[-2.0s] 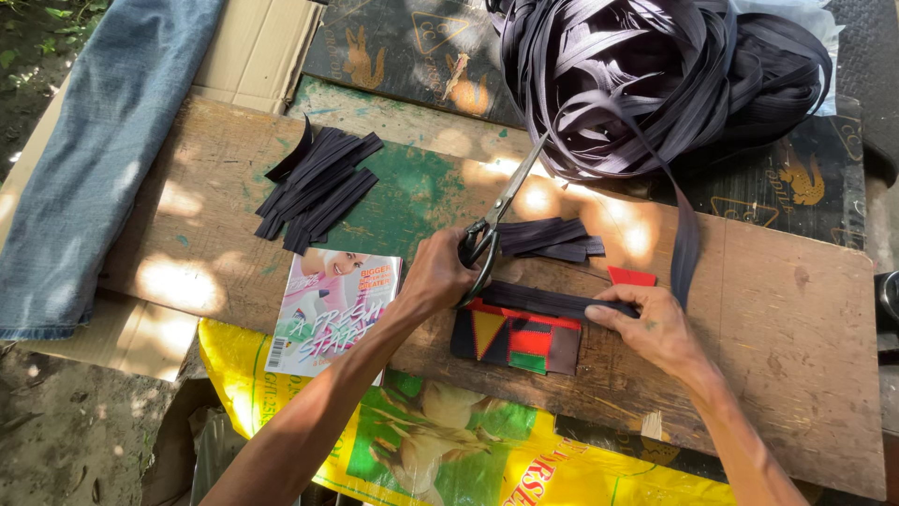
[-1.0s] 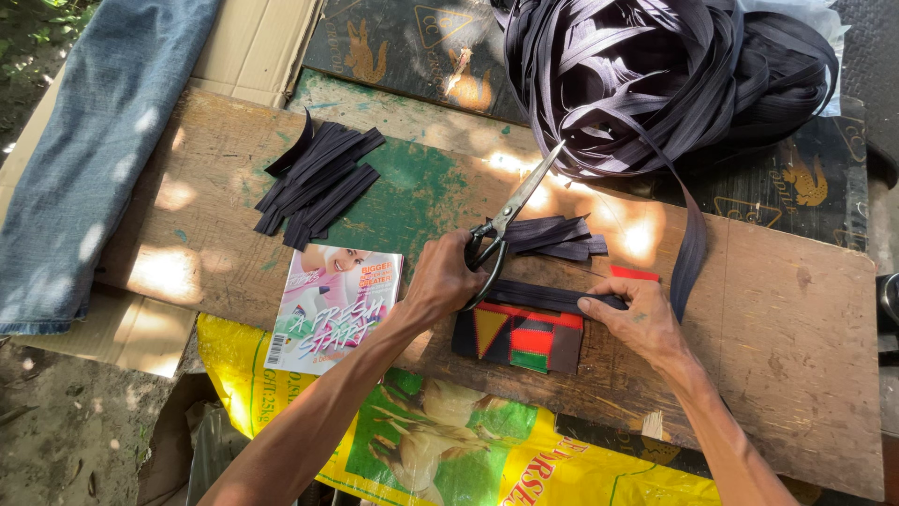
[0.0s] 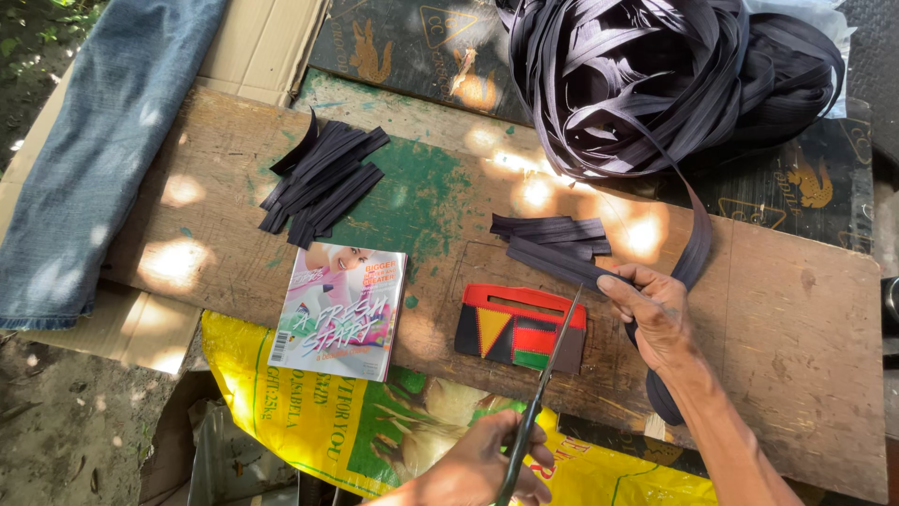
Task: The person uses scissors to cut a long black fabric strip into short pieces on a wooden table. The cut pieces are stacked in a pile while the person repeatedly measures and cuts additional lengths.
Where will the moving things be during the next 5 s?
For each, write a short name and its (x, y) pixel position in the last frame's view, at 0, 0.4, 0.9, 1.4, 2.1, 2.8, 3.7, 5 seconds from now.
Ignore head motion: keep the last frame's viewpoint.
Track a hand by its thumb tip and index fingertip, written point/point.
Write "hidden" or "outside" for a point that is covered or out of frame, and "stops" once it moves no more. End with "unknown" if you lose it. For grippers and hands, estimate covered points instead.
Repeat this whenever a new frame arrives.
black-handled metal scissors: (542, 387) (556, 371) (554, 368) (555, 363) (505, 218) (507, 224) (549, 383) (557, 244)
long black fabric strip: (612, 282) (611, 284) (609, 284) (620, 295) (595, 307) (596, 304) (610, 284) (596, 323)
left hand: (545, 484)/(545, 438) (561, 452)/(558, 414) (563, 434)/(557, 413) (565, 426)/(546, 422) (474, 265)/(478, 239) (486, 271)/(479, 260) (545, 474)/(547, 435) (575, 321)/(552, 305)
right hand: (605, 286)/(608, 280) (603, 290)/(603, 283) (598, 290)/(598, 286) (595, 303)/(595, 291) (584, 310)/(588, 305) (584, 306)/(590, 302) (606, 288)/(604, 283) (584, 334)/(587, 301)

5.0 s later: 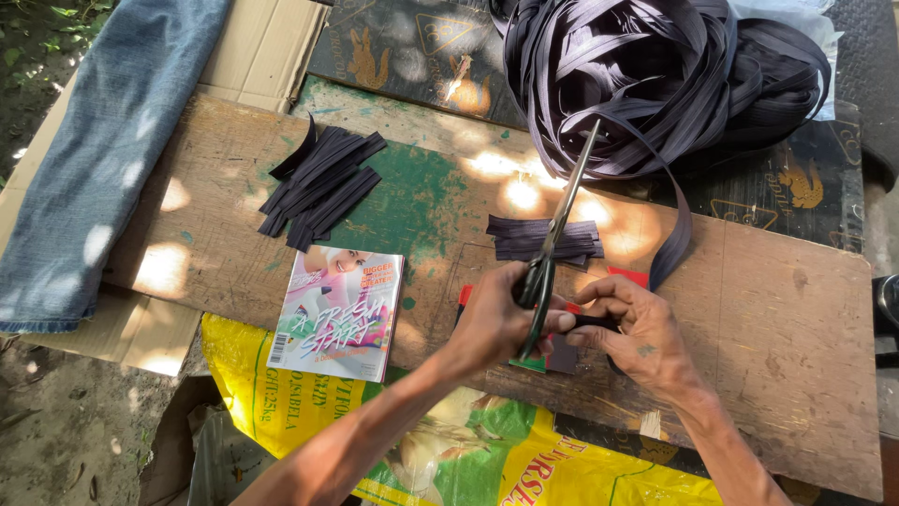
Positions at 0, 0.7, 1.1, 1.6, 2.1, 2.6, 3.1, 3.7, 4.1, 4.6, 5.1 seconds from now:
black-handled metal scissors: (551, 245) (499, 223) (502, 224) (501, 226) (511, 321) (547, 362) (546, 364) (533, 286) (501, 227) (525, 229) (500, 218)
long black fabric strip: (590, 322) (592, 305) (592, 304) (590, 303) (602, 282) (604, 286) (603, 287) (604, 315) (622, 311) (609, 336) (593, 303)
left hand: (568, 319)/(546, 304) (478, 270)/(468, 258) (470, 272)/(473, 262) (465, 275)/(473, 261) (508, 407)/(508, 371) (538, 445)/(540, 409) (548, 434)/(538, 416) (552, 359)/(531, 346) (521, 285)/(497, 277) (538, 294)/(514, 275) (487, 279)/(477, 263)
right hand: (578, 333)/(581, 301) (580, 307)/(583, 302) (581, 304)/(583, 302) (580, 304)/(585, 304) (595, 284)/(594, 281) (594, 290)/(590, 285) (593, 292)/(590, 289) (581, 327)/(590, 285) (682, 340)/(679, 321) (614, 295)/(598, 269) (583, 306)/(589, 308)

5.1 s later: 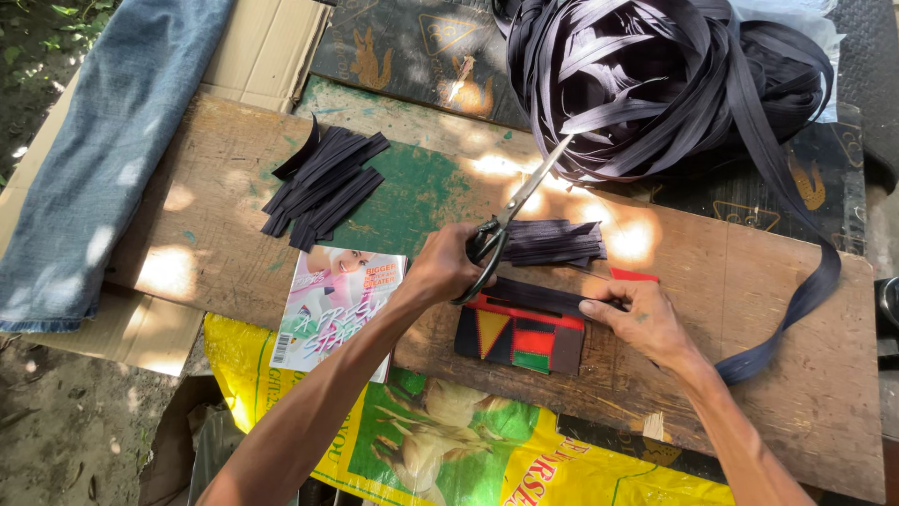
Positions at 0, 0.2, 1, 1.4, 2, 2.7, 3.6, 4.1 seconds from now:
black-handled metal scissors: (504, 219) (511, 225) (507, 227) (507, 223) (547, 374) (549, 368) (540, 230) (505, 223)
long black fabric strip: (597, 305) (598, 307) (595, 305) (594, 304) (604, 287) (606, 289) (591, 309) (593, 305)
left hand: (490, 280)/(480, 265) (485, 275)/(480, 262) (486, 271)/(478, 264) (490, 259)/(485, 251) (542, 462)/(543, 427) (556, 431)/(546, 419) (541, 289)/(523, 272) (481, 271)/(474, 261)
right hand: (586, 307)/(593, 310) (583, 311)/(587, 310) (584, 308)/(588, 306) (580, 305)/(581, 303) (595, 293)/(591, 287) (591, 293)/(589, 290) (574, 327)/(577, 308) (583, 307)/(589, 308)

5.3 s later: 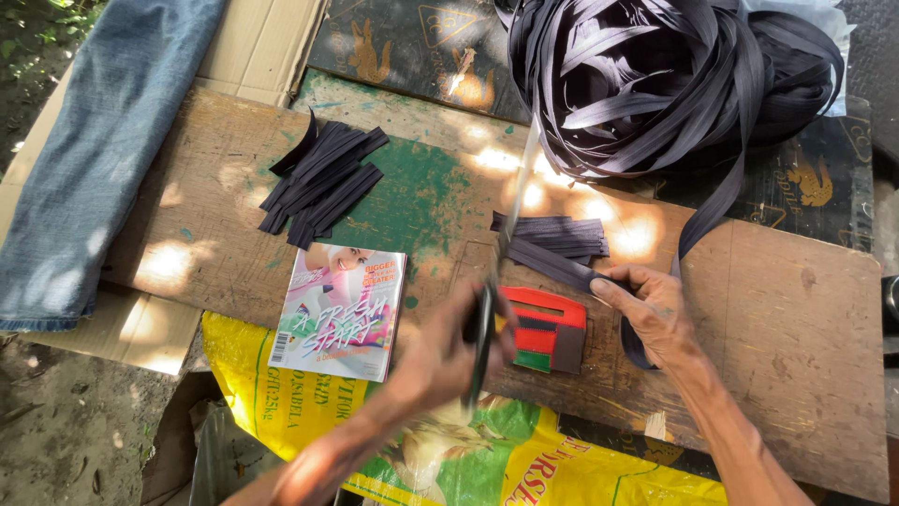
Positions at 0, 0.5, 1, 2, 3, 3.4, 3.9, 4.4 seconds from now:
black-handled metal scissors: (496, 274) (551, 366) (551, 367) (538, 224) (520, 231) (518, 231) (495, 313) (551, 363)
long black fabric strip: (607, 282) (608, 283) (609, 285) (597, 304) (596, 306) (596, 305) (603, 286) (606, 286)
left hand: (507, 345)/(503, 321) (549, 450)/(547, 409) (556, 430)/(548, 413) (531, 289)/(515, 271) (481, 273)/(483, 261) (483, 276)/(482, 262) (474, 319)/(498, 326) (544, 446)/(544, 406)
right hand: (597, 288)/(597, 281) (602, 289)/(598, 281) (599, 291)/(595, 286) (581, 319)/(583, 313) (586, 305)/(589, 307) (584, 306)/(589, 307) (597, 289)/(596, 285) (600, 291)/(595, 284)

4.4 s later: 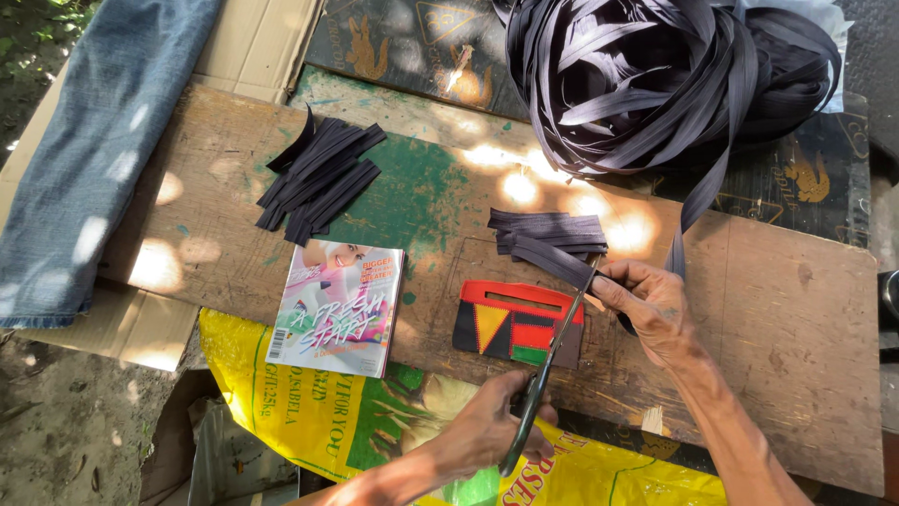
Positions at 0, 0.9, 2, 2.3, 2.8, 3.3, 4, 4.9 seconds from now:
black-handled metal scissors: (549, 360) (541, 368) (523, 254) (540, 242) (515, 220) (512, 222) (505, 220) (484, 242)
long black fabric strip: (604, 282) (613, 283) (609, 337) (609, 315) (596, 313) (598, 305) (594, 297) (602, 282)
left hand: (543, 442)/(542, 402) (549, 436)/(532, 432) (537, 318)/(519, 306) (546, 306)/(520, 287) (524, 270)/(513, 247) (481, 264)/(482, 258) (468, 266)/(473, 254) (501, 308)/(492, 284)
right hand: (598, 287)/(594, 281) (597, 284)/(598, 280) (620, 351)/(617, 335) (602, 323)/(595, 318) (583, 321)/(581, 319) (584, 308)/(586, 304) (581, 298)/(588, 297) (596, 285)/(594, 283)

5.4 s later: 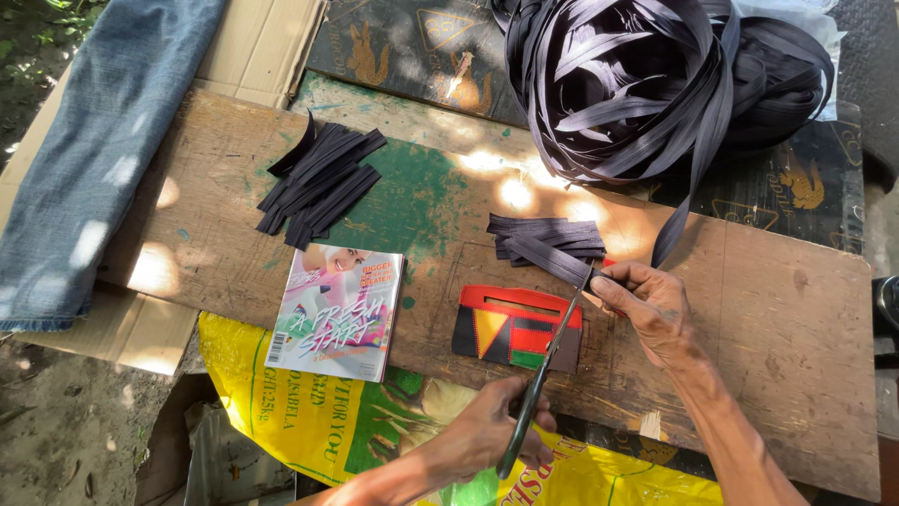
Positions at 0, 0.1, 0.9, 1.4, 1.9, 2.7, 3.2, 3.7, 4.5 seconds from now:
black-handled metal scissors: (548, 358) (550, 355) (544, 362) (505, 328) (554, 262) (501, 222) (504, 226) (502, 223) (542, 360)
long black fabric strip: (604, 281) (605, 282) (607, 285) (724, 424) (599, 342) (595, 305) (595, 305) (595, 303) (602, 284)
left hand: (540, 448)/(542, 409) (546, 445)/(544, 404) (548, 427)/(536, 414) (515, 391)/(501, 384) (563, 335)/(540, 313) (462, 269)/(470, 264) (464, 275)/(470, 265) (470, 264)/(478, 265) (537, 443)/(540, 407)
right hand: (600, 285)/(595, 281) (600, 287)/(595, 281) (593, 287)/(589, 285) (685, 418)/(693, 410) (562, 356)/(571, 318) (582, 306)/(587, 304) (581, 304)/(585, 309) (581, 303)/(581, 301) (589, 285)/(584, 283)

